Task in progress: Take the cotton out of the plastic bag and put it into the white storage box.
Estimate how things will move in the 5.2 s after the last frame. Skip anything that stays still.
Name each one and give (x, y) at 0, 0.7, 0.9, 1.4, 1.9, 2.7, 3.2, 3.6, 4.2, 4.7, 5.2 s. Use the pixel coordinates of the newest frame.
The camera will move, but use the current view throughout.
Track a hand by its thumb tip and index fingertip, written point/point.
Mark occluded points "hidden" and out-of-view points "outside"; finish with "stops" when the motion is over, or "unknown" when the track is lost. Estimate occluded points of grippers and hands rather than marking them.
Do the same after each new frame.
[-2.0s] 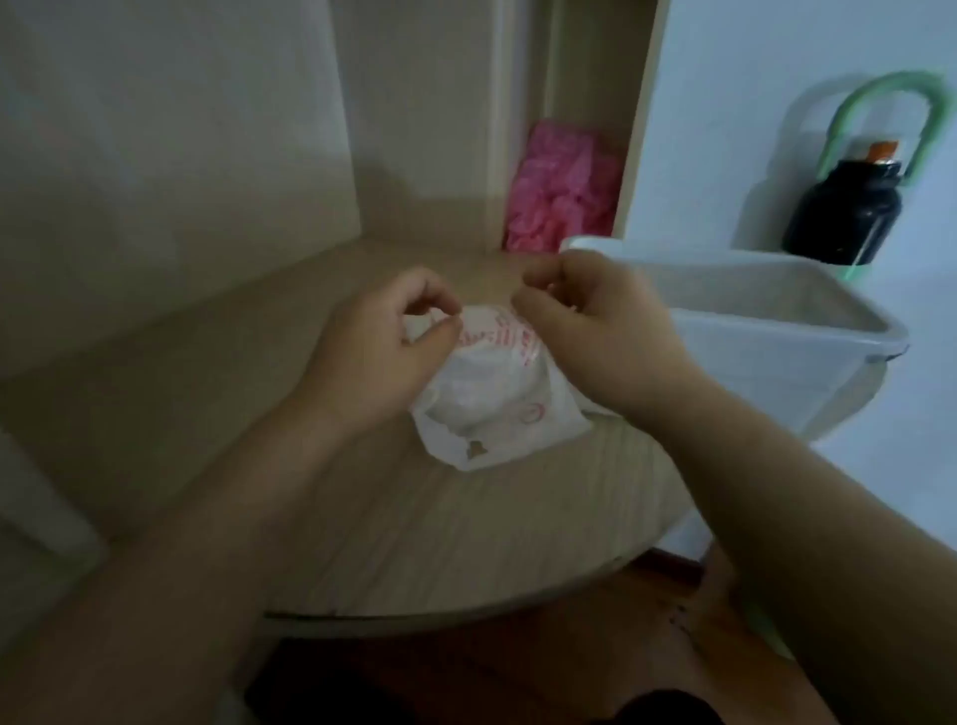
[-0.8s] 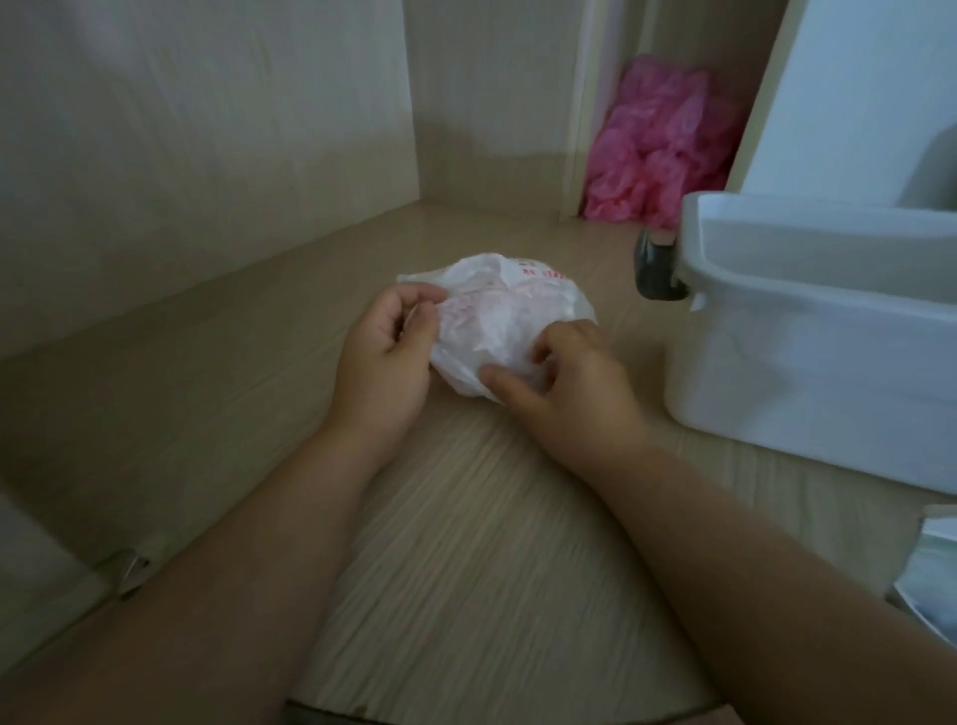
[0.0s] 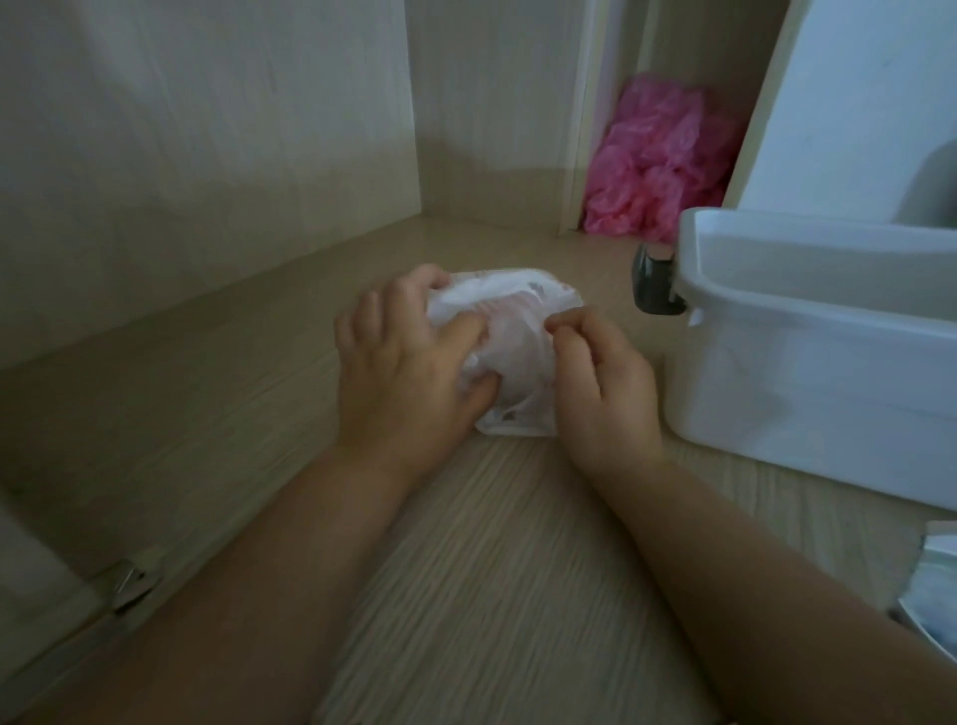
white plastic bag with red print: (505, 336) (491, 334) (489, 322) (491, 337) (473, 320) (466, 337) (469, 334) (472, 327) (463, 341) (456, 367) (456, 367)
clear plastic glove: hidden hidden hidden hidden hidden (364, 312) (362, 307) (369, 299) (428, 286) (375, 119) outside
left hand: (492, 382)/(472, 335) (483, 352)/(494, 335) (481, 340)/(478, 311) (505, 394)/(466, 300) (434, 378)/(452, 338) (334, 289)/(273, 238) (458, 406)/(452, 362) (463, 368)/(464, 371) (400, 253)/(411, 272) (342, 38)/(343, 96) (598, 49)/(586, 65)
right hand: (558, 330)/(531, 337) (475, 382)/(496, 297) (498, 365)/(493, 329) (524, 322)/(518, 329) (512, 380)/(513, 312) (484, 382)/(485, 345) (498, 381)/(486, 342) (492, 388)/(490, 326) (433, 357)/(468, 266) (410, 250)/(506, 148) (688, 3)/(648, 24)

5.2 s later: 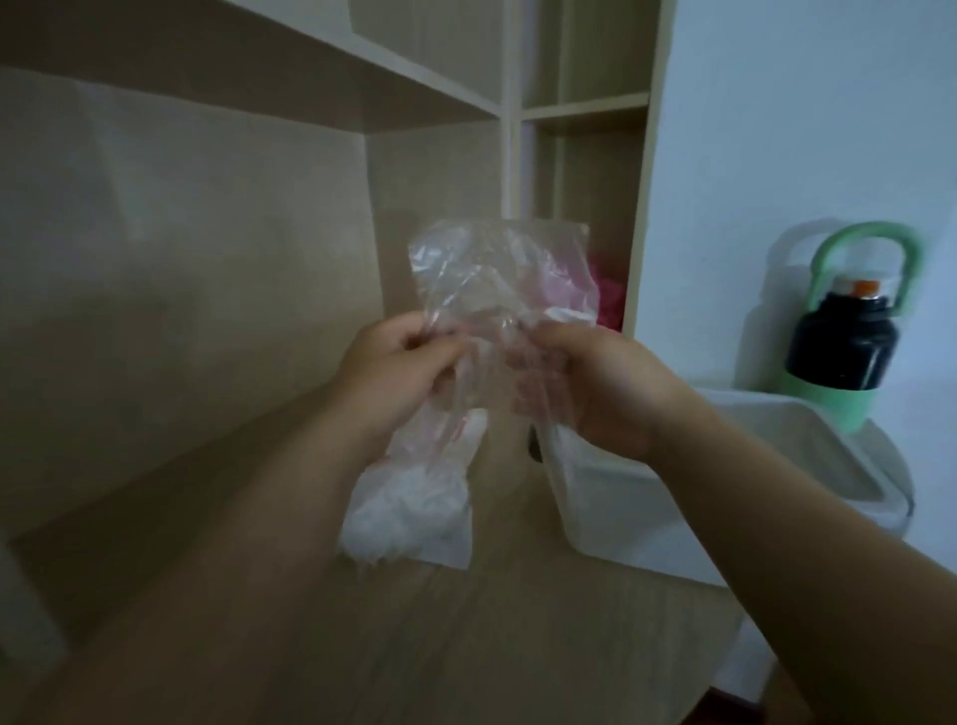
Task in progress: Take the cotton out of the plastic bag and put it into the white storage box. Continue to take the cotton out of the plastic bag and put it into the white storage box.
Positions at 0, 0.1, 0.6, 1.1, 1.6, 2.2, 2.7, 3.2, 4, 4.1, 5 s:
white plastic bag with red print: (419, 501) (419, 501) (419, 501) (419, 501) (419, 501) (419, 501) (419, 501) (413, 453) (404, 456) (400, 453) (520, 424)
clear plastic glove: (496, 314) (521, 308) (625, 335) (700, 414) (682, 460) (660, 452) hidden hidden hidden hidden hidden
clear plastic glove: hidden hidden hidden hidden hidden hidden hidden hidden (421, 489) (425, 483) (478, 425)
left hand: (474, 335)/(470, 340) (484, 314)/(488, 330) (527, 274)/(522, 273) (641, 392)/(649, 355) (626, 448)/(642, 455) (629, 412)/(640, 407) (434, 400)/(449, 383) (417, 497)/(411, 467) (432, 490)/(430, 473) (437, 510)/(412, 450) (486, 421)/(463, 444)
right hand: (510, 331)/(496, 331) (610, 316)/(563, 314) (666, 322)/(668, 327) (760, 385)/(789, 391) (721, 488)/(686, 443) (685, 422)/(675, 395) (492, 393)/(476, 377) (435, 514)/(436, 456) (436, 487)/(429, 488) (445, 476)/(436, 485) (492, 418)/(485, 415)

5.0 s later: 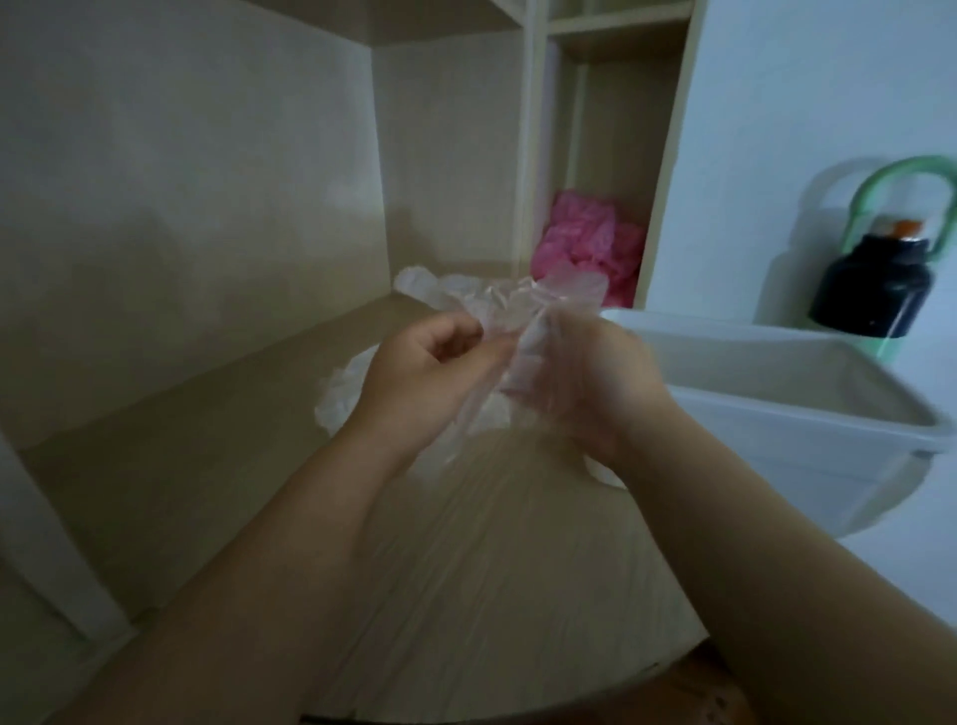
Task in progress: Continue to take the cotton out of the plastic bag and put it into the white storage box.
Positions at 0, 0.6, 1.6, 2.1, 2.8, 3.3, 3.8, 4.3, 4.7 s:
white plastic bag with red print: (356, 389) (356, 389) (356, 389) (356, 389) (356, 389) (356, 389) (356, 389) (437, 374) (437, 374)
clear plastic glove: (508, 336) (663, 331) (747, 274) (754, 341) (739, 350) (735, 390) (666, 381) hidden hidden
left hand: (517, 332)/(489, 359) (517, 213)/(503, 189) (688, 257)/(676, 223) (702, 299)/(724, 280) (664, 406)/(650, 402) (687, 420)/(697, 420) (641, 289)/(656, 272) (418, 434)/(412, 387) (430, 425)/(415, 389)
right hand: (520, 333)/(514, 328) (772, 292)/(777, 270) (826, 288)/(792, 230) (799, 369)/(789, 358) (816, 348)/(791, 309) (775, 379)/(767, 354) (694, 317)/(669, 306) (455, 405)/(453, 359) (443, 421)/(453, 384)

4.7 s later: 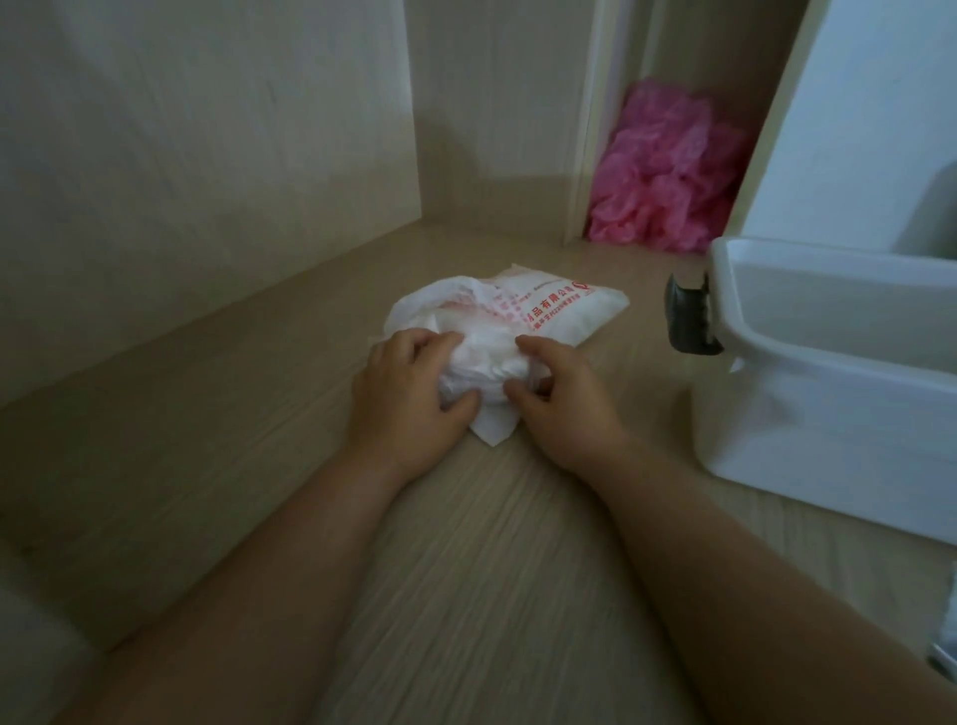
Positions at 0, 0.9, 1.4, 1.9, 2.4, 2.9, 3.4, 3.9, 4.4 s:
clear plastic glove: hidden hidden hidden (491, 361) (518, 363) (540, 343) (595, 292) (759, 210) (823, 255)
left hand: (484, 390)/(461, 340) (471, 385)/(447, 317) (465, 355)/(443, 324) (480, 376)/(463, 402) (503, 403)/(505, 369) (484, 385)/(488, 358) (541, 368)/(562, 326) (810, 195)/(797, 140) (939, 114)/(879, 164)
right hand: (498, 383)/(509, 335) (516, 360)/(509, 378) (515, 351)/(502, 347) (507, 358)/(506, 373) (539, 338)/(517, 348) (575, 320)/(544, 328) (651, 165)/(623, 230) (807, 33)/(725, 92) outside/(879, 131)

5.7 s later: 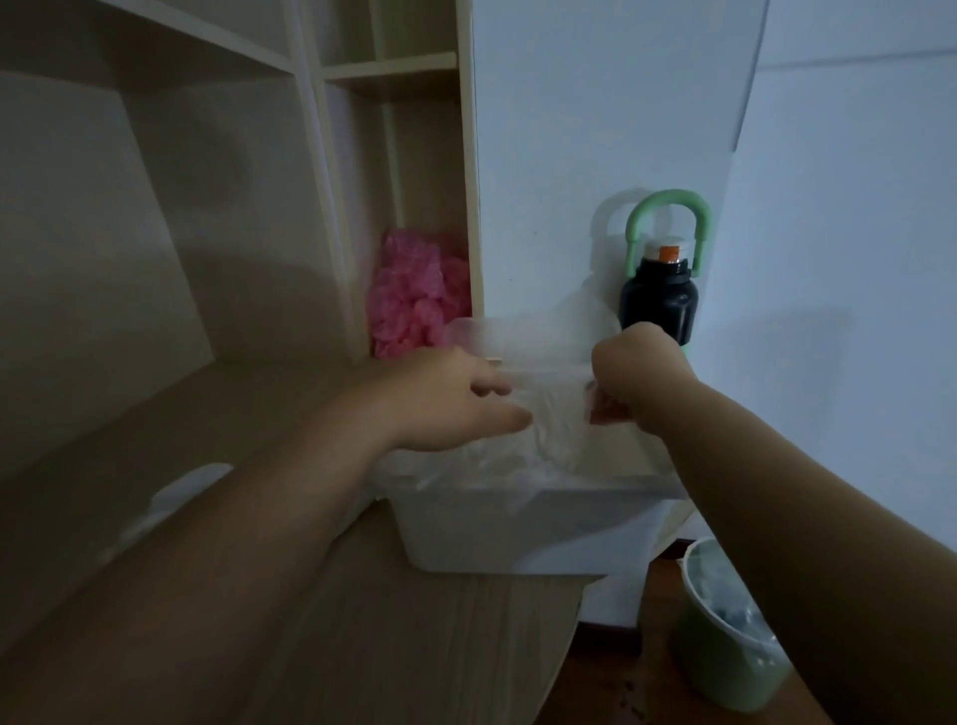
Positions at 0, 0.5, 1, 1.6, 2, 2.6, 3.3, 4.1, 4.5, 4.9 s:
white plastic bag with red print: (176, 496) (176, 496) (176, 496) (176, 496) (265, 498) (265, 492) (259, 492) (286, 496) stops
clear plastic glove: (546, 401) (540, 420) (518, 443) (505, 426) (505, 426) (505, 426) (505, 426) hidden hidden hidden
clear plastic glove: hidden hidden hidden hidden hidden hidden (242, 519) (251, 504) (285, 539) (391, 487)
left hand: (532, 414)/(517, 390) (476, 474)/(497, 465) (494, 480)/(504, 483) (195, 447)/(212, 430) (228, 552)/(206, 520) (209, 535)/(223, 514) (243, 562)/(239, 513) (205, 516)/(257, 508) (251, 522)/(256, 548) (263, 397)/(271, 426)
right hand: (574, 361)/(576, 373) (568, 410)/(580, 340) (537, 468)/(540, 440) (259, 453)/(249, 432) (274, 536)/(280, 493) (250, 544)/(259, 498) (290, 504)/(280, 534) (311, 490)/(262, 497) (412, 413)/(333, 444) (463, 375)/(455, 378)

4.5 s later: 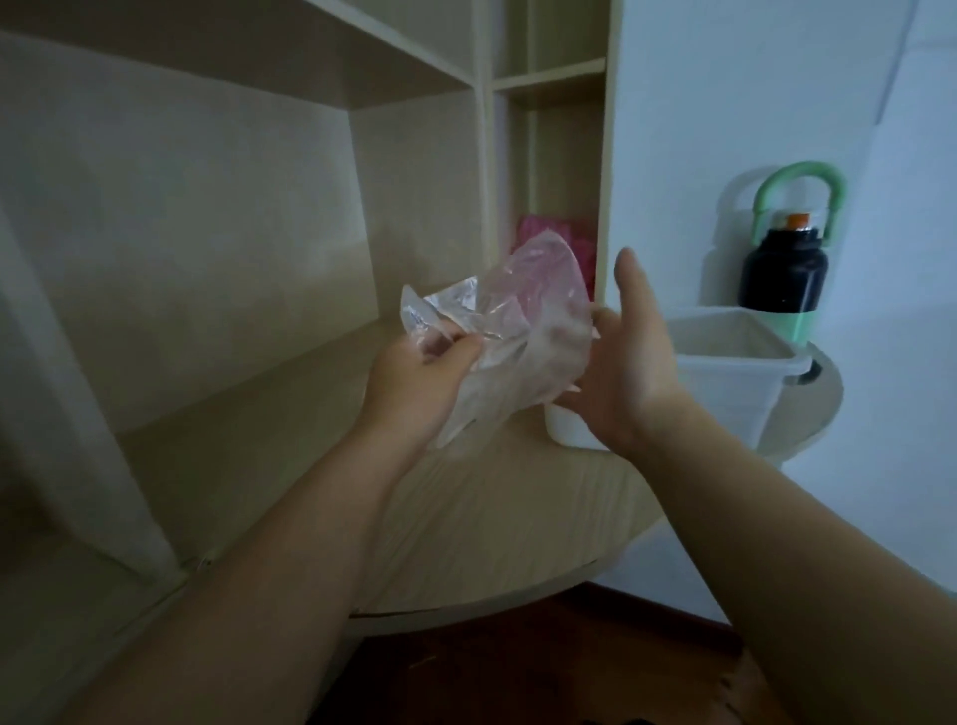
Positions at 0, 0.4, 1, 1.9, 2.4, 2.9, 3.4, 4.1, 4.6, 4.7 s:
white plastic bag with red print: (454, 389) (454, 389) (454, 389) (454, 389) (454, 389) (447, 376) (447, 361) stops
clear plastic glove: (511, 332) (564, 333) (649, 338) (593, 334) stops
left hand: (484, 332)/(485, 349) (480, 277)/(487, 291) (624, 342)/(637, 332) (561, 286)/(564, 283) (414, 407)/(414, 383) (413, 396)/(412, 392) (438, 381)/(440, 380) (430, 379)/(436, 378) (453, 407)/(467, 408) (459, 419)/(460, 422)
right hand: (601, 250)/(536, 291) (617, 266)/(607, 276) (684, 323)/(687, 323) (610, 296)/(605, 289) (454, 397)/(450, 363) (439, 398)/(453, 371) (442, 392)/(443, 376) (458, 374)/(464, 382) (449, 375)/(463, 382) (461, 390)/(468, 389)

